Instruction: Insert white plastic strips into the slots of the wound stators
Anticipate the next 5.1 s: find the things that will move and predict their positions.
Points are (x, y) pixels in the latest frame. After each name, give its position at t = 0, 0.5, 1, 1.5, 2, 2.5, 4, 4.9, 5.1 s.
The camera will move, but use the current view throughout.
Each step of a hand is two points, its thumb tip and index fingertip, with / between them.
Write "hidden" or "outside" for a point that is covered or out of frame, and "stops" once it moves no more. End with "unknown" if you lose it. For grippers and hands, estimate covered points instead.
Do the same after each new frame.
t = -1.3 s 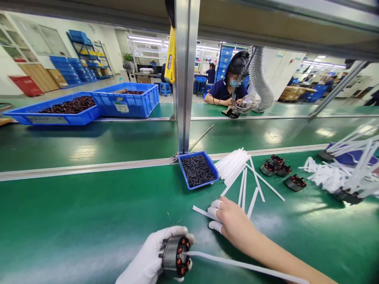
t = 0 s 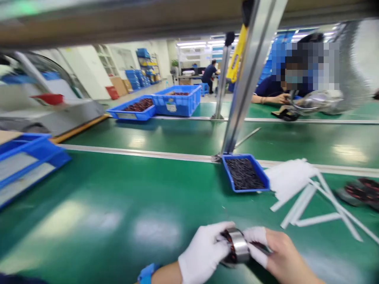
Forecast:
wound stator with copper coils: (235, 245) (237, 252) (239, 259) (240, 260) (237, 259) (227, 247) (238, 245) (241, 262) (241, 263)
white plastic strip: hidden hidden hidden hidden outside (253, 274) hidden hidden hidden
white plastic strip: (319, 219) (319, 219) (319, 219) (319, 219) (319, 219) (321, 219) (256, 243) hidden hidden

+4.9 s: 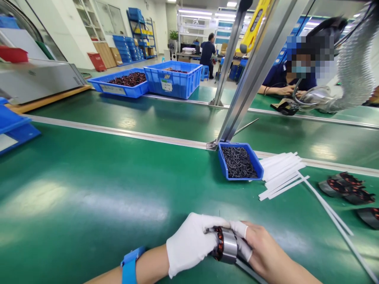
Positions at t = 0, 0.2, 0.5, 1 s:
left hand: (217, 242)/(238, 231) (217, 243)/(239, 234) (216, 242)/(241, 234) (215, 241)/(237, 240)
right hand: (238, 240)/(223, 236) (239, 240)/(222, 234) (238, 241)/(227, 243) (264, 218)/(257, 216)

